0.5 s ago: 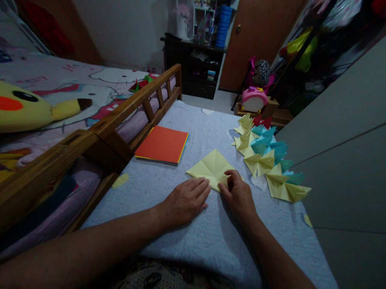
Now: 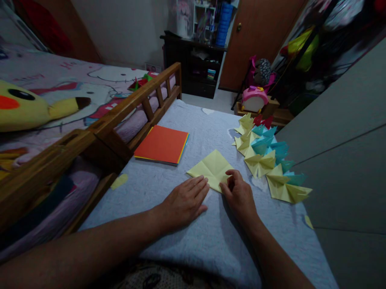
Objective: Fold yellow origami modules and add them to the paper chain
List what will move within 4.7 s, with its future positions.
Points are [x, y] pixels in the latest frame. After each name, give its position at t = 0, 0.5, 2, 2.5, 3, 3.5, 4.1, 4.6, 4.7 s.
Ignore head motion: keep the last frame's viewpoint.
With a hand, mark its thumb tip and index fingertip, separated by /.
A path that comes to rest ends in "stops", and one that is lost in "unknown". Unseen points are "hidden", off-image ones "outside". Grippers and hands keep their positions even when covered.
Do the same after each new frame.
left hand: [205, 206]/[210, 188] [204, 207]/[210, 188] [190, 183]/[195, 176] [190, 175]/[192, 174] [187, 173]/[189, 173] [186, 173]/[188, 173] [183, 188]/[192, 178] stops
right hand: [223, 183]/[224, 175] [224, 183]/[224, 174] [209, 195]/[211, 185] [200, 196]/[199, 179] [197, 197]/[199, 179] [194, 199]/[192, 179] stops

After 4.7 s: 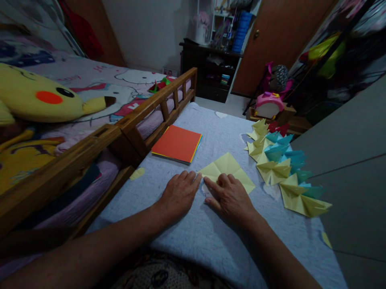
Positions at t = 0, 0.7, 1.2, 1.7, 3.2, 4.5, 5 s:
creased yellow origami sheet: [227, 175] [227, 175] [227, 175] [227, 175] [227, 175] [230, 174] [234, 170]
left hand: [193, 186]/[201, 176] [199, 187]/[199, 173] [198, 189]/[202, 176] [199, 188]/[200, 174] [203, 195]/[207, 181] [219, 188]/[228, 187] [207, 178]/[214, 184]
right hand: [204, 199]/[204, 179] [204, 198]/[204, 179] [204, 199]/[204, 178] [204, 199]/[204, 179] [230, 215]/[227, 200] [234, 194]/[232, 190] [244, 193]/[237, 191]

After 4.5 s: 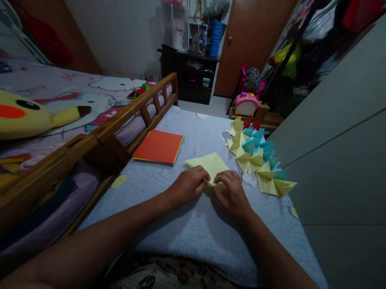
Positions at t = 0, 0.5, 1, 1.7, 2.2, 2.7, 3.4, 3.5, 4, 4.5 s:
creased yellow origami sheet: [210, 169] [214, 165] [214, 173] [206, 176] [205, 176] [206, 176] [207, 173] stops
left hand: [202, 183]/[210, 181] [190, 176]/[196, 180] [196, 186]/[200, 184] [195, 187]/[192, 189] [191, 182]/[189, 184] [193, 185]/[196, 182] [192, 178]/[199, 173] [191, 177]/[197, 172] [187, 175]/[195, 170] [198, 189]/[203, 184]
right hand: [215, 187]/[213, 183] [224, 184]/[218, 184] [214, 191]/[209, 192] [212, 193]/[209, 196] [215, 188]/[213, 179] [215, 187]/[214, 178] [214, 183]/[213, 178] [214, 183]/[213, 177] [215, 182]/[212, 182] [214, 183]/[212, 182]

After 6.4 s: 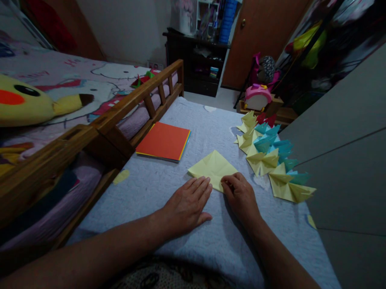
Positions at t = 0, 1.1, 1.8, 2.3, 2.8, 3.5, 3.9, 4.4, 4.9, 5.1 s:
left hand: [211, 216]/[212, 188] [210, 217]/[213, 188] [203, 191]/[207, 179] [193, 171]/[194, 174] [189, 173]/[191, 172] [187, 173]/[189, 172] [185, 188]/[194, 178] [184, 187]/[192, 176] [184, 184]/[188, 171] [182, 179]/[188, 173]
right hand: [225, 182]/[220, 183] [226, 183]/[223, 184] [213, 191]/[208, 191] [209, 195]/[208, 192] [198, 200]/[196, 180] [195, 201]/[194, 178] stops

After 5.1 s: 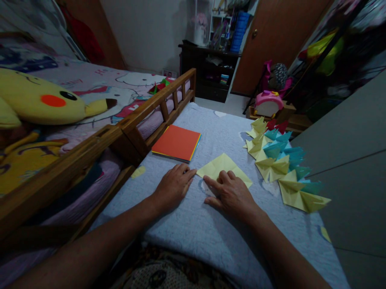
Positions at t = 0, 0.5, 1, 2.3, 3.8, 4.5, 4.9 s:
left hand: [191, 179]/[197, 173] [196, 173]/[196, 175] [195, 172]/[196, 174] [194, 172]/[196, 174] [191, 184]/[195, 177] [198, 194]/[203, 177] [198, 194]/[200, 176]
right hand: [204, 200]/[204, 178] [216, 184]/[213, 180] [218, 183]/[216, 182] [198, 197]/[198, 177] [199, 195]/[200, 178] [200, 194]/[202, 180] [200, 195]/[202, 180]

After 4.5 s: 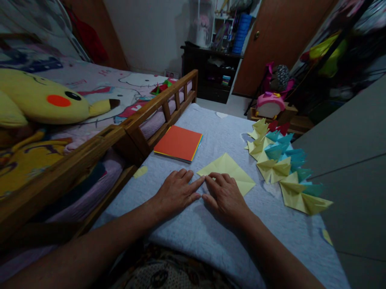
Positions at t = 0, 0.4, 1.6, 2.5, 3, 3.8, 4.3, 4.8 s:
left hand: [199, 195]/[204, 178] [199, 195]/[201, 176] [202, 195]/[205, 181] [201, 194]/[197, 178] [202, 191]/[205, 178] [206, 184]/[216, 188] [202, 189]/[203, 192] [197, 183]/[196, 187]
right hand: [201, 194]/[203, 181] [202, 196]/[204, 181] [202, 200]/[204, 182] [234, 220]/[232, 202] [242, 194]/[243, 186] [240, 197]/[234, 181] [229, 200]/[222, 198] [226, 197]/[223, 202]

